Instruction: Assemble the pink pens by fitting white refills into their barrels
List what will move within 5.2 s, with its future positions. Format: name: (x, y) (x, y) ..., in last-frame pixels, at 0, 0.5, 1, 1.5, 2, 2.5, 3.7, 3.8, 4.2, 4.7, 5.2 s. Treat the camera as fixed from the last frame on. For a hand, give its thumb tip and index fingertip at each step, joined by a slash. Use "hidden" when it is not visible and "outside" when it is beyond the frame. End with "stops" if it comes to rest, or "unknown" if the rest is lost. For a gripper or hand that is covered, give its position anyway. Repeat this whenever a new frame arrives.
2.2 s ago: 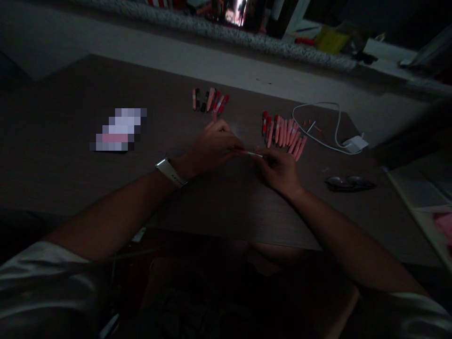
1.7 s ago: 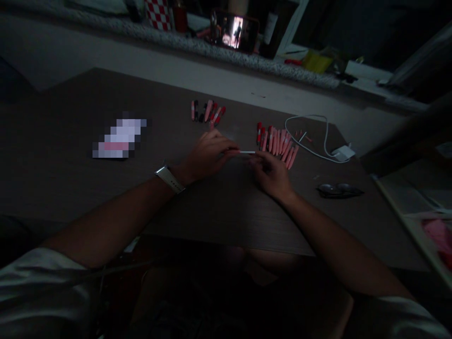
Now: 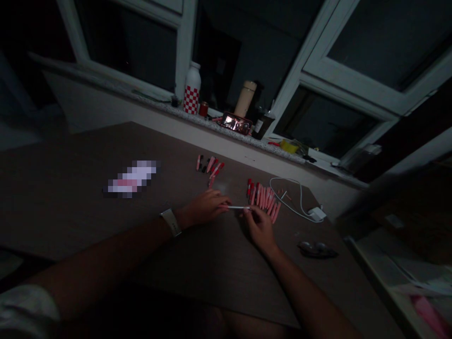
short white refill: (236, 207) (229, 199) (229, 202) (233, 207) (231, 207) (229, 204) (228, 211) (228, 210) (229, 211) (231, 210) (232, 206)
thin small pink pen insert: (246, 208) (248, 206) (241, 208) (238, 211) (241, 209) (239, 207) (238, 212) (238, 212) (238, 212) (239, 213) (241, 208)
left hand: (228, 208)/(230, 206) (225, 203)/(227, 205) (225, 206)/(225, 208) (234, 218)/(233, 212) (230, 208)/(233, 206) (229, 207)/(233, 205) (231, 212)/(236, 211) (231, 213)/(236, 212) (231, 213)/(236, 211) (232, 213)/(236, 211) (236, 209)/(236, 207)
right hand: (245, 211)/(240, 212) (246, 207)/(244, 205) (242, 208)/(240, 212) (237, 211)/(233, 214) (239, 209)/(235, 216) (240, 209)/(241, 205) (236, 213)/(235, 213) (237, 213)/(234, 214) (237, 213)/(235, 212) (237, 214)/(236, 215) (242, 210)/(239, 214)

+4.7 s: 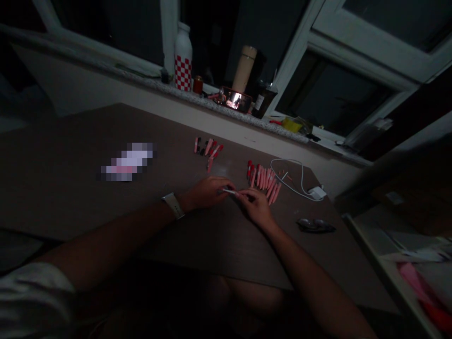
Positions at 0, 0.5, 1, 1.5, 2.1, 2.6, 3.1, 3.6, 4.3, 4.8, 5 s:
short white refill: (230, 191) (230, 187) (234, 188) (233, 195) (244, 197) (245, 196) (244, 196) (244, 196) (242, 192) stops
thin small pink pen insert: (237, 193) (240, 189) (247, 184) (240, 189) hidden hidden hidden hidden hidden hidden hidden
left hand: (230, 193)/(235, 191) (234, 190)/(235, 187) (232, 191)/(234, 195) (233, 199)/(236, 194) (237, 207)/(243, 196) (237, 199)/(241, 198) (236, 198)/(243, 192) (236, 199)/(244, 192) (236, 194)/(244, 192) (236, 192)/(243, 189) (236, 191)/(243, 188)
right hand: (236, 194)/(235, 195) (240, 191)/(238, 195) (247, 186)/(244, 187) (240, 192)/(238, 191) (236, 196)/(234, 195) (237, 194)/(235, 193) (237, 195)/(236, 194) (236, 196)/(237, 195) (237, 194)/(236, 193) stops

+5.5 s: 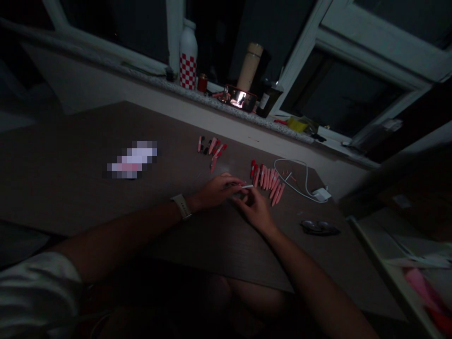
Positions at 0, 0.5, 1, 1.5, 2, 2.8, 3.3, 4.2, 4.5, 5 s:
short white refill: (247, 186) (252, 192) (246, 184) (247, 184) (244, 184) (240, 181) (241, 183) (239, 181) (238, 180) (237, 177)
pink pen body with refill: (257, 175) (257, 175) (257, 175) (257, 175) (257, 175) (257, 175) (257, 175) (262, 177) (279, 178) (283, 181)
short pink pen barrel: (256, 184) (256, 184) (256, 184) (256, 184) (256, 184) hidden hidden hidden (262, 168) (265, 187)
left hand: (241, 188)/(244, 185) (245, 194)/(248, 192) (240, 184)/(244, 183) (224, 182)/(228, 178) (242, 195)/(241, 190) (239, 189)/(237, 191) (240, 191)/(237, 192) (239, 188)/(238, 188) stops
right hand: (234, 200)/(239, 190) (237, 199)/(240, 188) (239, 197)/(241, 184) (240, 194)/(241, 192) (238, 196)/(239, 193) (254, 187)/(256, 185) (256, 189)/(256, 180) (258, 187)/(256, 181) (276, 182)/(271, 178) (276, 181)/(272, 179)

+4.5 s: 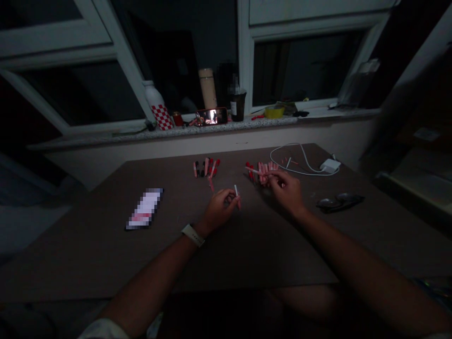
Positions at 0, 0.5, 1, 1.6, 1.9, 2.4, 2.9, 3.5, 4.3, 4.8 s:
short white refill: (236, 190) (234, 188) (220, 180) (232, 189) (232, 189) (228, 193) (233, 194) hidden hidden hidden
short pink pen barrel: (239, 202) (236, 200) (225, 192) (240, 200) (239, 199) (239, 199) (238, 199) (242, 194) hidden hidden
short pink pen barrel: (253, 170) (261, 187) (261, 204) (286, 227) (287, 228) (286, 225) (288, 225) (286, 223) (283, 218) (279, 217)
left hand: (239, 198)/(239, 197) (237, 195)/(239, 194) (226, 185)/(226, 187) (239, 194)/(239, 196) (238, 194)/(238, 192) (236, 195)/(233, 196) (237, 196)/(239, 194) (243, 194)/(245, 194) (225, 171)/(225, 168) (248, 176)/(248, 175)
right hand: (271, 177)/(265, 175) (268, 177)/(265, 176) (270, 175)/(268, 182) (246, 198)/(248, 206) (243, 206)/(244, 207) (244, 202)/(245, 205) (245, 201)/(244, 205) (246, 195)/(246, 201) (255, 185)/(253, 187) (264, 181)/(259, 180)

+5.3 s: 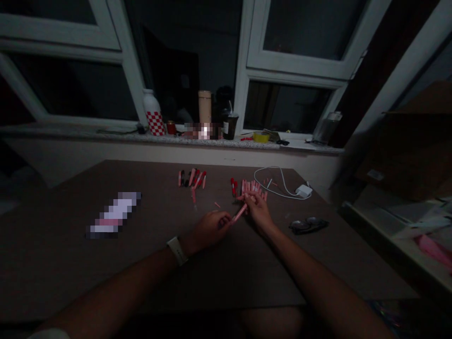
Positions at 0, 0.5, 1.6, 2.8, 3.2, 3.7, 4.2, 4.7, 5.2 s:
pink pen body with refill: (250, 199) (242, 200) (236, 213) (249, 231) (247, 230) (249, 228) (248, 229) (247, 225) (227, 197)
short pink pen barrel: (238, 216) (230, 212) (224, 208) (226, 229) (224, 228) (226, 224) (224, 224) (225, 222) (209, 204)
left hand: (234, 222)/(232, 224) (229, 215)/(229, 212) (218, 209)/(221, 205) (218, 222)/(220, 232) (216, 219)/(216, 235) (217, 222)/(217, 225) (216, 217)/(212, 226) (219, 220)/(221, 217) (208, 205)/(209, 204)
right hand: (245, 194)/(244, 195) (236, 202)/(239, 204) (233, 209)/(232, 208) (245, 223)/(244, 234) (244, 224)/(243, 233) (248, 220)/(245, 232) (245, 224)/(244, 231) (243, 221)/(242, 227) (221, 197)/(222, 202)

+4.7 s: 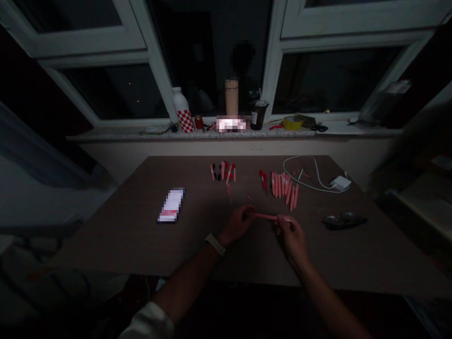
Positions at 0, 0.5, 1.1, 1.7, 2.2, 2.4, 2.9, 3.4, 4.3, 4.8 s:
pink pen body with refill: (283, 219) (261, 192) (264, 191) (265, 191) (275, 189) (276, 190) (274, 190) (271, 191) (273, 191) (269, 192)
short pink pen barrel: (262, 216) (245, 198) (248, 195) (246, 195) (238, 191) (237, 192) (238, 195) (244, 197) (246, 200) (248, 202)
left hand: (257, 214)/(257, 210) (245, 199)/(244, 197) (240, 193)/(239, 204) (239, 193)/(239, 205) (235, 191)/(235, 191) (235, 191)/(235, 191) (240, 194)/(239, 194) (242, 197)/(240, 197) (244, 201)/(244, 200) (244, 202)/(244, 197)
right hand: (280, 217)/(278, 220) (256, 193)/(256, 195) (260, 192)/(258, 192) (260, 191)/(259, 192) (271, 186)/(271, 189) (274, 187)/(274, 189) (269, 188)/(270, 189) (267, 189)/(266, 191) (267, 189)/(267, 191) (261, 192)/(262, 194)

